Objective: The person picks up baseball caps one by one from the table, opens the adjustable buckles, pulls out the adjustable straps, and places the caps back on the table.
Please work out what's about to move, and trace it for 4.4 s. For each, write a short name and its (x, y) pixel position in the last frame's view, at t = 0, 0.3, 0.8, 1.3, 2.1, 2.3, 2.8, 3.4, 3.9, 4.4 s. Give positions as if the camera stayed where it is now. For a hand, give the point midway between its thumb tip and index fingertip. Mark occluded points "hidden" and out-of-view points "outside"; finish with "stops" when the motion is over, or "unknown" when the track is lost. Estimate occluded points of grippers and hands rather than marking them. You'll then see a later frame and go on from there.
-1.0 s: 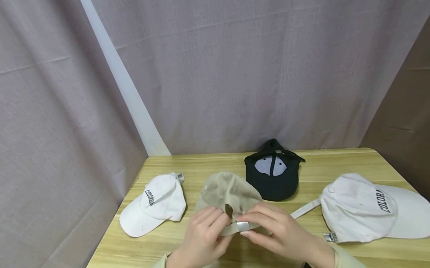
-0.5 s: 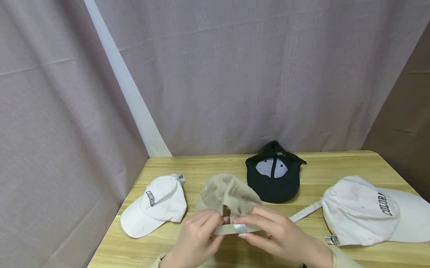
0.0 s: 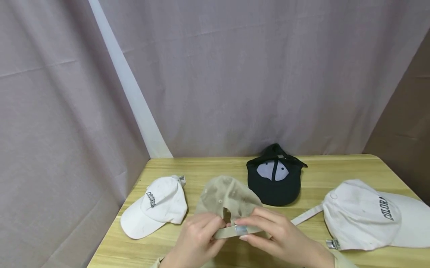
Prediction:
left hand: (233, 228) (240, 236) (238, 235) (240, 232) (238, 235) (239, 236) (232, 237) (234, 235) (224, 232) (208, 223)
right hand: (247, 230) (247, 233) (247, 232) (245, 230) (244, 231) (243, 232) (245, 231) (248, 230) (251, 227) (258, 224)

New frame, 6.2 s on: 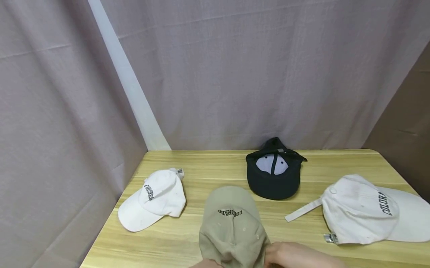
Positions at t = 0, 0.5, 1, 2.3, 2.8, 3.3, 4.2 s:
beige baseball cap: (232, 227) (232, 226) (229, 217) (213, 177) (214, 177) (214, 180) (215, 176)
right hand: outside (268, 262) (259, 257) (232, 201) (233, 200) (238, 207) unknown

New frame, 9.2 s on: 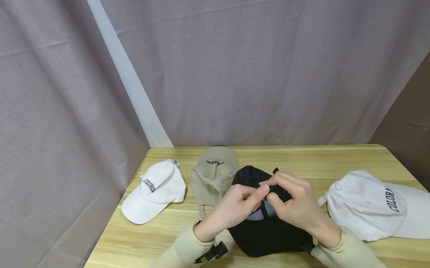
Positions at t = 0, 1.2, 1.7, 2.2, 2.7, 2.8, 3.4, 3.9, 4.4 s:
black baseball cap: (267, 213) (269, 219) (273, 222) (275, 224) (275, 223) (276, 223) (274, 221) (273, 217) (269, 218)
left hand: (265, 200) (268, 208) (271, 211) (272, 213) (271, 211) (270, 210) (269, 207) (270, 203) (269, 207)
right hand: (271, 187) (272, 197) (274, 197) (276, 198) (276, 198) (275, 197) (274, 195) (276, 187) (274, 190)

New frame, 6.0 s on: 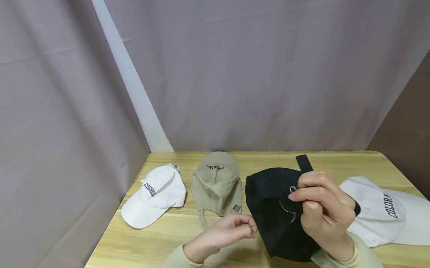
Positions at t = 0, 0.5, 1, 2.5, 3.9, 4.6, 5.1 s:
black baseball cap: (290, 214) (262, 212) (257, 224) (258, 233) (250, 230) (251, 234) (253, 238)
left hand: (260, 230) (261, 222) (251, 203) (257, 212) (242, 204) (240, 210) (250, 216)
right hand: (303, 190) (278, 180) (271, 195) (262, 209) (271, 206) (267, 208) (264, 211)

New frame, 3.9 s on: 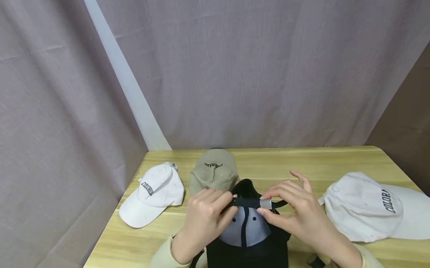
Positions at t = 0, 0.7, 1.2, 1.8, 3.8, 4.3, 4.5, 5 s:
black baseball cap: (247, 229) (248, 233) (250, 237) (252, 241) (247, 232) (246, 229) (249, 233) (245, 227)
left hand: (240, 203) (237, 209) (247, 215) (243, 217) (225, 205) (224, 205) unknown
right hand: (268, 205) (264, 207) (261, 210) (264, 209) (274, 201) (279, 199) (276, 200) (287, 193)

